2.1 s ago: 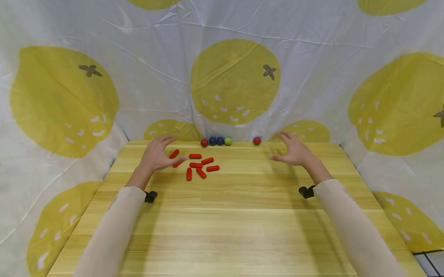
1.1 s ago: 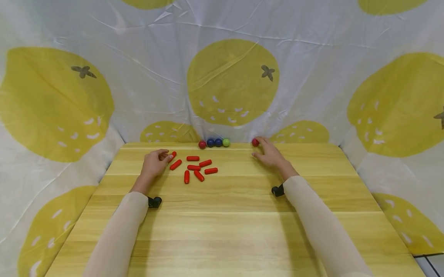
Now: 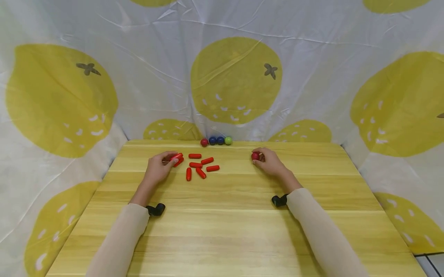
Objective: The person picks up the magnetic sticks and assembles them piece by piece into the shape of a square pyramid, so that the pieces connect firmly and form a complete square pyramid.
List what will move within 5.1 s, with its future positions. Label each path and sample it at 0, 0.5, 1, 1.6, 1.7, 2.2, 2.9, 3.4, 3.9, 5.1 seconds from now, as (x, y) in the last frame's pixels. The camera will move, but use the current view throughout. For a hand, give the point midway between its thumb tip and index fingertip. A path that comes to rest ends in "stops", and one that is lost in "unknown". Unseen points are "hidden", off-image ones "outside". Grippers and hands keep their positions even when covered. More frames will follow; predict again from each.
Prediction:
red magnetic ball: (255, 156) (257, 166) (246, 173) (244, 176) (244, 177) (245, 177) (246, 178) stops
red magnetic ball: (204, 142) (204, 142) (204, 142) (204, 142) (204, 142) (204, 142) (204, 142) (204, 142) (201, 143) (226, 177)
red magnetic stick: (178, 156) (198, 168) (222, 176) (233, 177) (233, 178) (235, 177) stops
left hand: (173, 157) (196, 170) (218, 177) (228, 179) (228, 179) (229, 177) (206, 147) (202, 141) (198, 143) (223, 179)
right hand: (249, 157) (251, 168) (241, 174) (236, 177) stops

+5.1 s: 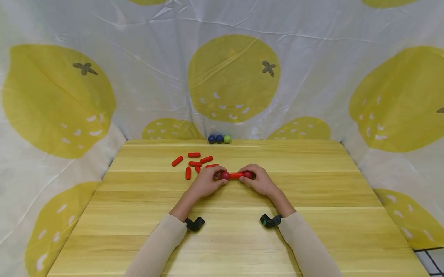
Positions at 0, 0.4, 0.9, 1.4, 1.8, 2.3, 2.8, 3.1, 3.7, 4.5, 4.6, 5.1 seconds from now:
red magnetic ball: (248, 175) (251, 180) (255, 186) (259, 192) (255, 195) (250, 195) stops
red magnetic ball: (225, 175) (230, 178) (236, 175) (243, 174) stops
red magnetic stick: (237, 175) (237, 176) (243, 177) (248, 181) (251, 185) (249, 184) (247, 184) (246, 185) stops
red magnetic stick: (188, 173) (188, 173) (188, 173) (188, 172) (187, 172) (209, 171) (232, 173) stops
left hand: (222, 177) (226, 179) (214, 174) (189, 173) (182, 172) (204, 173) (226, 174) (228, 174) (229, 175) (214, 149) (213, 146) (211, 142)

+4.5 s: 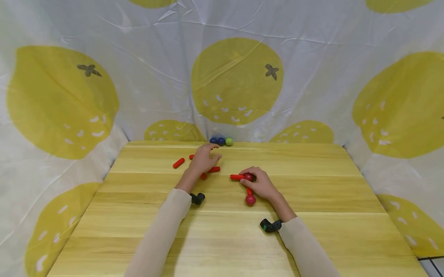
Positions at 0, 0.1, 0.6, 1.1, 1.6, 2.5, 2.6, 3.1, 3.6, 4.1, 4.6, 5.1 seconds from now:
red magnetic ball: (250, 200) (250, 201) (250, 199) (250, 200) (250, 200) (253, 200) (253, 200) (250, 204) (239, 205) (238, 207) (227, 202) (225, 199)
red magnetic ball: (248, 177) (249, 177) (248, 177) (248, 178) (249, 177) (249, 178) (249, 178) (251, 180) (256, 190) (262, 200) (253, 202) (250, 199)
blue magnetic ball: (214, 141) (214, 141) (214, 143) (211, 146) (219, 157) (227, 178) (228, 177) (229, 178) (246, 174) (252, 178) (250, 178) (247, 175)
red magnetic stick: (249, 191) (249, 191) (249, 191) (249, 192) (249, 191) (251, 191) (251, 192) (251, 194) (251, 198) (251, 203) (241, 202) (238, 199)
red magnetic stick: (237, 177) (237, 178) (237, 177) (237, 177) (238, 177) (238, 178) (238, 178) (240, 179) (251, 181) (257, 190) (252, 191) (249, 187)
red magnetic stick: (204, 176) (204, 176) (204, 176) (204, 176) (204, 176) (204, 176) (204, 176) (204, 176) (204, 176) (199, 177) (214, 178) (232, 175)
left hand: (216, 152) (215, 148) (213, 144) (210, 146) (218, 159) (225, 178) (226, 179) (226, 178) (202, 173) (197, 176) (210, 178) (229, 176)
right hand: (236, 179) (236, 179) (236, 179) (236, 179) (236, 178) (236, 178) (236, 179) (233, 180) (242, 177) (245, 178) (244, 178) (242, 175)

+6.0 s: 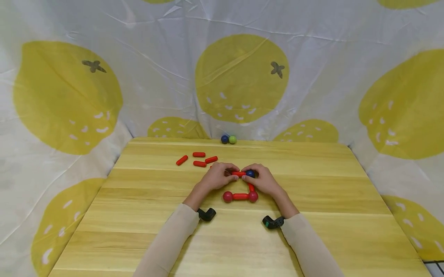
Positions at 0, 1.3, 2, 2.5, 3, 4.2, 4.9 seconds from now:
blue magnetic ball: (225, 139) (223, 140) (221, 155) (226, 174) stops
red magnetic stick: (217, 167) (217, 167) (217, 167) hidden hidden (216, 171) (228, 186)
left hand: (234, 175) (221, 143) (219, 156) (223, 175) (227, 175) (214, 174) (224, 185)

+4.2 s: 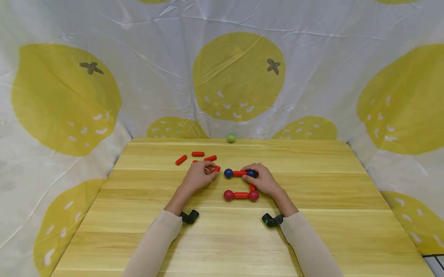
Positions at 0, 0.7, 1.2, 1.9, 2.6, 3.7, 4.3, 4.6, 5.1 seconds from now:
red magnetic ball: (228, 195) (229, 197) (229, 195) (227, 194) (227, 194) (227, 194) (228, 194) (229, 195) (244, 197)
red magnetic ball: (253, 195) (254, 196) (254, 195) (251, 195) (252, 194) (252, 194) (253, 193) (253, 188) (253, 175)
blue magnetic ball: (251, 173) (251, 173) (252, 172) (250, 173) (250, 172) (250, 172) (250, 172) (245, 168) (231, 166)
blue magnetic ball: (228, 173) (228, 173) (229, 172) (227, 172) (227, 172) (227, 172) (228, 172) (223, 173) (221, 185)
red magnetic stick: (241, 195) (242, 196) (241, 195) (239, 194) (239, 194) (239, 194) (240, 193) (241, 191) (249, 184)
red magnetic stick: (253, 186) (253, 186) (252, 185) (250, 183) (251, 183) (251, 183) (251, 183) (249, 178) (242, 171)
red magnetic stick: (240, 173) (240, 173) (241, 173) (238, 173) (238, 173) (238, 173) (239, 173) (234, 171) (227, 175)
red magnetic stick: (216, 169) (228, 184) (229, 183) (227, 183) (227, 183) (227, 183) (228, 178) (230, 182) (233, 190)
red magnetic stick: (196, 162) (196, 162) (196, 162) (196, 162) (196, 162) (218, 178) (227, 187) (229, 188) (244, 190)
left hand: (213, 172) (223, 183) (224, 181) (219, 178) (196, 163) (214, 180) (223, 188) (221, 186) (218, 187)
right hand: (237, 175) (237, 174) (237, 174) (241, 177) (244, 185) (244, 184) (245, 183) (244, 183) (248, 176)

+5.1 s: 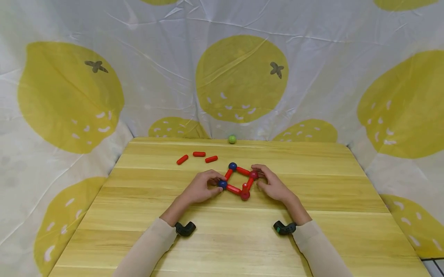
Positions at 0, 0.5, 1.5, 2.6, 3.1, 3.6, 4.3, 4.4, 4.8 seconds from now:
red magnetic ball: (245, 196) (250, 192) (250, 190) (251, 189) (254, 181) (250, 172) stops
red magnetic ball: (254, 175) (252, 172) (249, 169) (249, 169) (242, 166) (228, 166) stops
blue magnetic ball: (232, 166) (229, 168) (227, 168) (227, 169) (223, 175) (222, 185) (225, 188) stops
blue magnetic ball: (222, 185) (226, 189) (227, 189) (227, 190) (234, 194) (245, 193) (249, 192) stops
red magnetic stick: (250, 184) (251, 179) (250, 177) (250, 176) (248, 173) (238, 169) stops
red magnetic stick: (243, 171) (240, 170) (238, 169) (238, 169) (233, 170) (225, 175) (226, 178) stops
red magnetic stick: (228, 175) (228, 178) (227, 178) (227, 175) (229, 184) (233, 189) (237, 190) stops
red magnetic stick: (234, 189) (238, 190) (239, 190) (239, 189) (245, 188) (248, 179) stops
red magnetic stick: (245, 189) (251, 187) (251, 184) (252, 184) (255, 177) (252, 166) stops
red magnetic stick: (212, 159) (212, 159) (213, 159) (227, 182) (235, 187) (247, 186) (251, 185) stops
left hand: (219, 186) (220, 183) (210, 161) (224, 182) (220, 178) (221, 187) (190, 161) (185, 159) (183, 160)

